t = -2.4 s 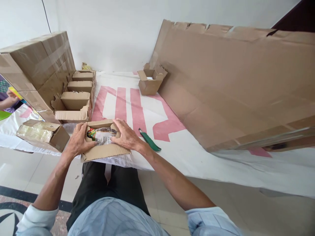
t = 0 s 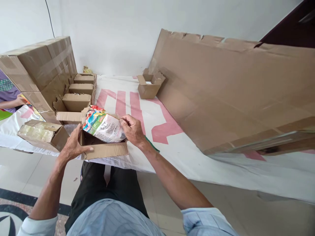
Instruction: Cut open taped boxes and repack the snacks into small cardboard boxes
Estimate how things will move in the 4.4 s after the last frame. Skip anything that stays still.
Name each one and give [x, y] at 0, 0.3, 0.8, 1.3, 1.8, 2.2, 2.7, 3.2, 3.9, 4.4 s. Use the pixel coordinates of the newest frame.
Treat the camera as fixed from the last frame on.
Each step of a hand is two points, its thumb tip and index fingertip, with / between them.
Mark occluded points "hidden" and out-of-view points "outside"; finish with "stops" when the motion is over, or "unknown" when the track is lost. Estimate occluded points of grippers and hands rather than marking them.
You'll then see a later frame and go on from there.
red and white rice cracker bag: [104, 126] [104, 122] [101, 111] [107, 101] [111, 108] [106, 111] [99, 93] [97, 93] [94, 102] [95, 103]
right hand: [119, 120]/[120, 125] [122, 118]/[122, 123] [120, 108]/[119, 114] [102, 119]/[106, 100] [127, 106]/[113, 101] [125, 101]/[108, 101] [111, 103]/[108, 103] [106, 101]/[103, 99] [104, 107]/[103, 108] [104, 108]/[103, 108]

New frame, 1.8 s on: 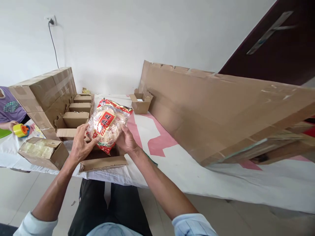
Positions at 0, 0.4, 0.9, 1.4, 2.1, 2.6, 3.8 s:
red and white rice cracker bag: [108, 125] [104, 127] [97, 113] [96, 112] [94, 120] [94, 120] [97, 110]
left hand: [99, 138]/[92, 125] [94, 138]/[94, 134] [90, 125]/[88, 125] [90, 125]/[86, 125] [91, 134]/[88, 130] [91, 134]/[88, 131] [93, 128]/[90, 125]
right hand: [121, 123]/[110, 118] [119, 119]/[106, 119] [108, 121]/[105, 120] [104, 119]/[101, 117] [102, 124]/[102, 124] [102, 124]/[101, 124] [104, 123]/[104, 120]

